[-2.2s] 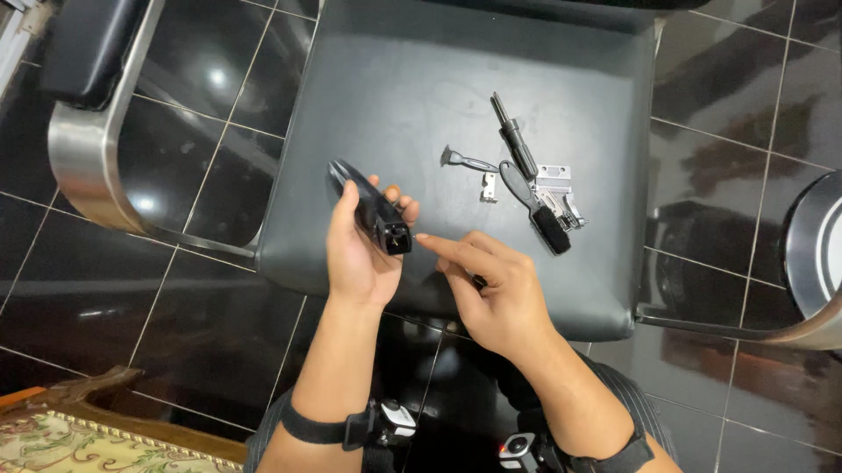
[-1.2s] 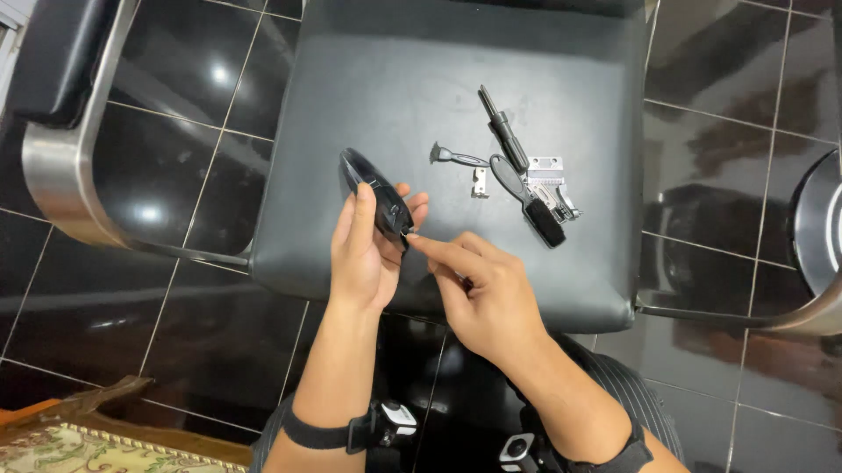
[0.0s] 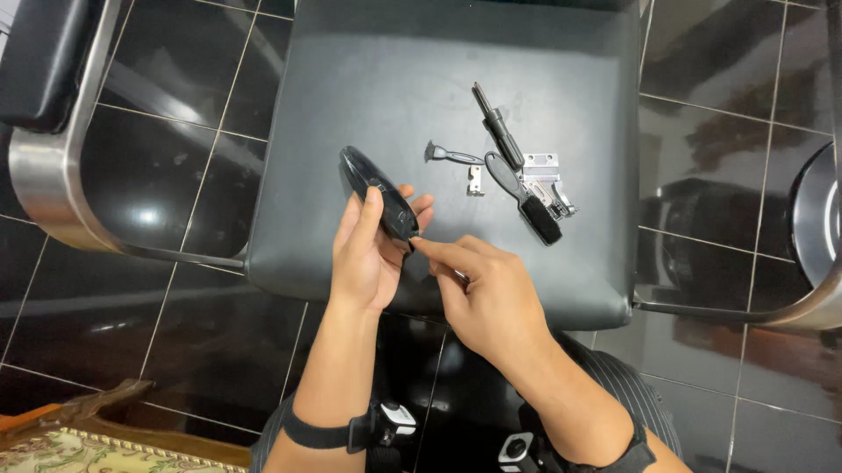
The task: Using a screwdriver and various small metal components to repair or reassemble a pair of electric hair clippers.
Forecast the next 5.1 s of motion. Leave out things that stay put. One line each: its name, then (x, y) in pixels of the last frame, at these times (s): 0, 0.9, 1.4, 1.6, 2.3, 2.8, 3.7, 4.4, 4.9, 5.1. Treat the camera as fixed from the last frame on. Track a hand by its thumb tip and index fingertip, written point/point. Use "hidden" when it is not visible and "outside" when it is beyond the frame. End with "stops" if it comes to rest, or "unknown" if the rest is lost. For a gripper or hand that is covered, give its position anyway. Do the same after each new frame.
right hand: (440, 267)/(416, 239) (448, 267)/(426, 236) (443, 265)/(424, 237) (442, 264)/(420, 237) (443, 264)/(421, 241) (447, 261)/(423, 239) (445, 261)/(424, 238) (444, 258)/(429, 240) (440, 255)/(435, 245) (437, 256)/(436, 248)

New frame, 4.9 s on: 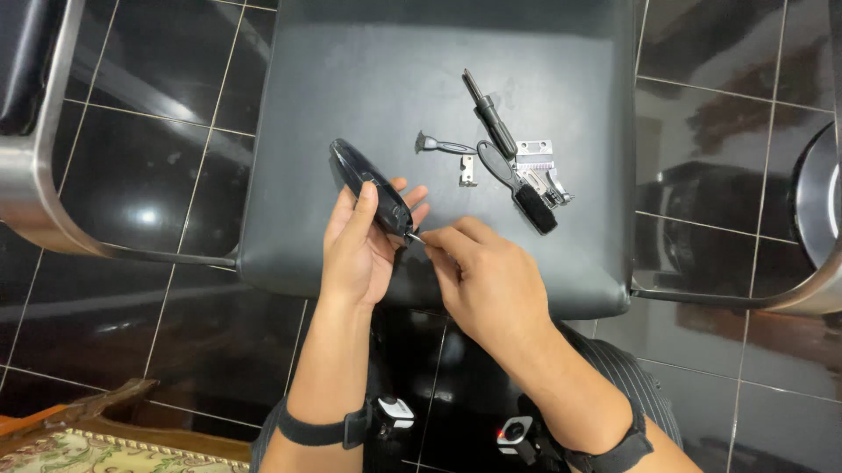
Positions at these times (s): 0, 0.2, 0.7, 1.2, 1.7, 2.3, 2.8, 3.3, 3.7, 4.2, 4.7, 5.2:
black hair clipper body: (372, 189) (373, 189) (373, 190) (377, 190) (377, 191) (378, 188) (375, 186) (367, 182) (361, 184) (359, 191) (351, 199) (350, 200)
left hand: (365, 184)/(381, 174) (364, 184)/(382, 174) (359, 182)/(385, 178) (362, 182)/(388, 182) (365, 183)/(388, 178) (366, 183)/(388, 172) (365, 183)/(385, 172) (359, 185)/(365, 154) (354, 196)/(352, 145) (347, 210)/(356, 156) (340, 196)/(354, 175) (342, 190)/(354, 176)
right hand: (430, 249)/(425, 239) (428, 250)/(426, 241) (425, 249)/(421, 234) (429, 249)/(418, 237) (429, 251)/(419, 236) (429, 249)/(431, 244) (428, 250)/(428, 244) (430, 248)/(434, 243) (428, 249)/(434, 259) (427, 250)/(433, 264) (424, 250)/(431, 259) (423, 252)/(429, 255)

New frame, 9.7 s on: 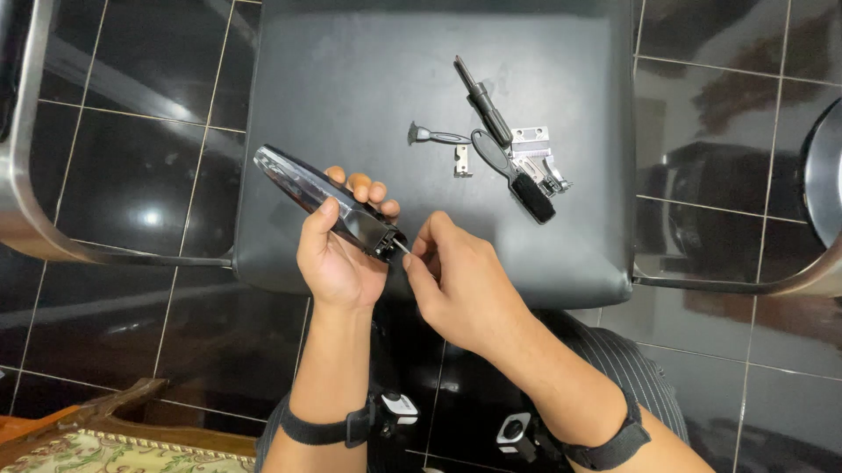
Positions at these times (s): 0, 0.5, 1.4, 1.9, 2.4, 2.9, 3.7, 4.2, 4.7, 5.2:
black hair clipper body: (330, 201) (329, 201) (329, 201) (320, 202) (325, 201) (329, 203) (272, 211) stops
red-handled screwdriver: (433, 271) (434, 269) (434, 269) (434, 255) (453, 216) (450, 199) (405, 255) stops
left hand: (331, 201)/(339, 179) (329, 201)/(337, 179) (327, 201)/(335, 177) (309, 193)/(324, 175) (302, 204)/(331, 163) (300, 199)/(336, 158) (260, 200)/(270, 182) stops
right hand: (407, 260)/(426, 253) (410, 253)/(420, 256) (414, 252)/(417, 261) (417, 241)/(421, 248) (452, 218)/(433, 207) (455, 205)/(431, 181) (416, 261)/(413, 250) (412, 261)/(410, 251) stops

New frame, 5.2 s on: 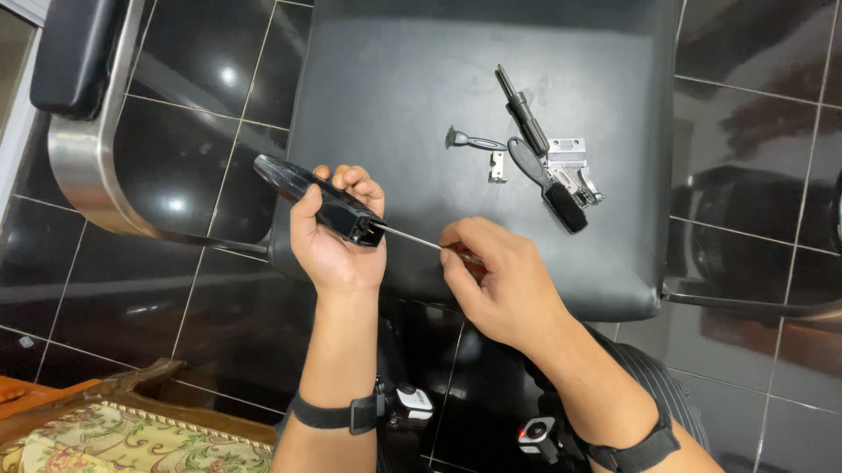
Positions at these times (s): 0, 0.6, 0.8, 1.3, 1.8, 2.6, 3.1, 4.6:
black hair clipper body: (320, 200) (318, 201) (317, 200) (317, 200) (319, 201) (330, 194) stops
red-handled screwdriver: (442, 248) (442, 248) (441, 248) (440, 248) (440, 242) (453, 223) (460, 211) (465, 218)
left hand: (313, 189)/(321, 176) (313, 189)/(319, 178) (313, 190)/(317, 177) (308, 189)/(317, 178) (309, 187)/(321, 179) (335, 176)/(333, 151) (350, 176)/(326, 148) (341, 177)/(336, 146)
right hand: (447, 255)/(446, 244) (446, 257)/(446, 245) (442, 259)/(443, 238) (441, 262)/(439, 245) (440, 255)/(437, 235) (464, 240)/(457, 220) (475, 225)/(466, 206) (471, 220)/(481, 209)

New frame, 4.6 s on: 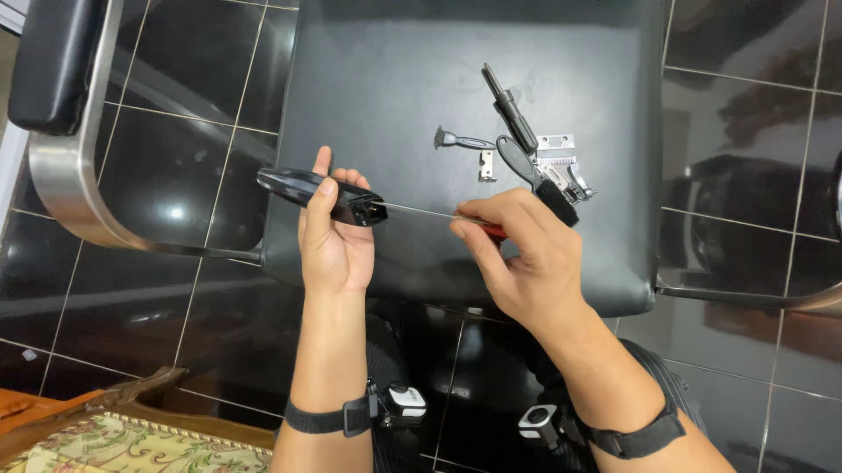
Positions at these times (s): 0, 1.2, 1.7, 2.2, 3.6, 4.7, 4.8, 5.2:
right hand: (457, 219)/(466, 208) (466, 220)/(477, 215) (472, 211)/(475, 222) (465, 215)/(477, 216) (473, 213)/(481, 216) (474, 210)/(490, 232) (476, 221)/(494, 213) (476, 212)/(492, 217)

